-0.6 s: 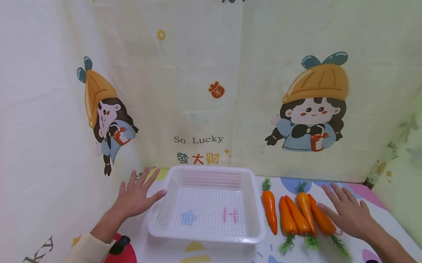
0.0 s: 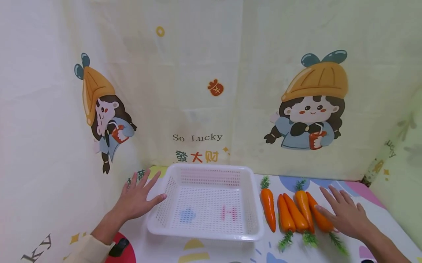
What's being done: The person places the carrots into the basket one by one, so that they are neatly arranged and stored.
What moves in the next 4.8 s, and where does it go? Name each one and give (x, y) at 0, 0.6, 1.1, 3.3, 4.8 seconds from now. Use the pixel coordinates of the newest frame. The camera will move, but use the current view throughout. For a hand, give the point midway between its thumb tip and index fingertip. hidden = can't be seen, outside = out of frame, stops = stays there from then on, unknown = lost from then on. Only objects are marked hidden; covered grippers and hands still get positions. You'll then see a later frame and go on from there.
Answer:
orange carrot with green leaves: (320, 215) (320, 215) (320, 215) (319, 204) (297, 194)
right hand: (321, 198) (322, 208) (319, 210) (320, 206) (299, 196)

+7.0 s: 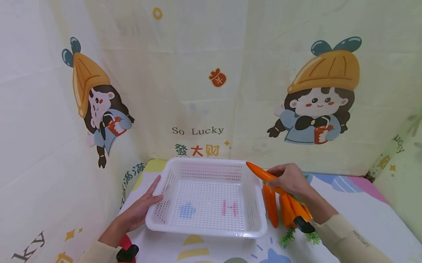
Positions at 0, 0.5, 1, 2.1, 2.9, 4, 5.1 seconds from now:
orange carrot with green leaves: (266, 177) (255, 173) (242, 172) (223, 168) (216, 168) (211, 172) (208, 176)
right hand: (268, 181) (256, 177) (244, 175) (226, 172) (216, 172) (212, 175) (210, 179)

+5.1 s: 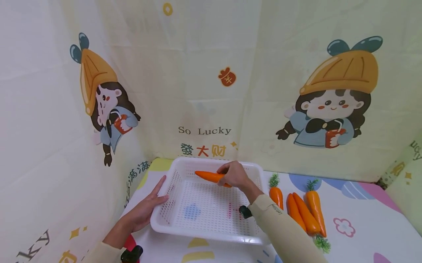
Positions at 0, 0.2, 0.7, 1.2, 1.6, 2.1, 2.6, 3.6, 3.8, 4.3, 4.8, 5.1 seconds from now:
orange carrot with green leaves: (214, 178) (213, 178) (213, 179) (214, 181) (214, 182) (214, 183) (214, 184) (215, 187) stops
right hand: (216, 180) (216, 181) (215, 182) (215, 183) (216, 184) (216, 185) (216, 186) (217, 186) (217, 183) (222, 175) (236, 170) (248, 168)

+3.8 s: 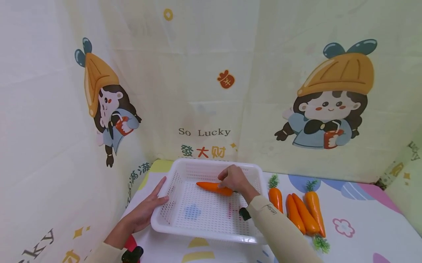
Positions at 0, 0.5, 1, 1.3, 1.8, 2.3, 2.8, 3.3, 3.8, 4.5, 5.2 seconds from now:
light orange carrot with green leaves: (315, 209) (315, 209) (315, 209) (315, 209) (315, 209) (315, 209) (315, 209) (315, 209) (317, 208) (318, 206) (318, 201)
right hand: (217, 184) (222, 175) (235, 170) (247, 168) (268, 172) (288, 180) (306, 190) (316, 197) (318, 206) (317, 202) (315, 195)

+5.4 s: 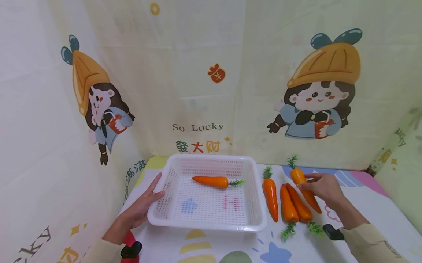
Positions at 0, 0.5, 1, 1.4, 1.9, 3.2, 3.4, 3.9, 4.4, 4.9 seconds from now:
light orange carrot with green leaves: (304, 188) (293, 184) (282, 180) (274, 178) (261, 174) (237, 172) (235, 172) (231, 170) (226, 171) (222, 169)
right hand: (304, 183) (294, 181) (282, 177) (272, 176) (257, 171) (232, 171) (230, 171) (226, 170) (221, 170) (218, 170)

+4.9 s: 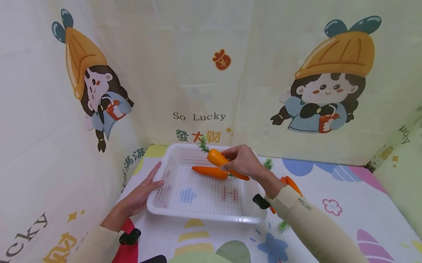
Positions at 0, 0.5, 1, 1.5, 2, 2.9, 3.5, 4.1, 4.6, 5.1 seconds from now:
light orange carrot with green leaves: (226, 164) (224, 164) (221, 165) (219, 165) (218, 166) (216, 167) (213, 170) (211, 172) stops
right hand: (220, 163) (217, 163) (214, 164) (212, 165) (210, 165) (209, 167) (206, 170) (205, 172) (204, 175) (205, 176)

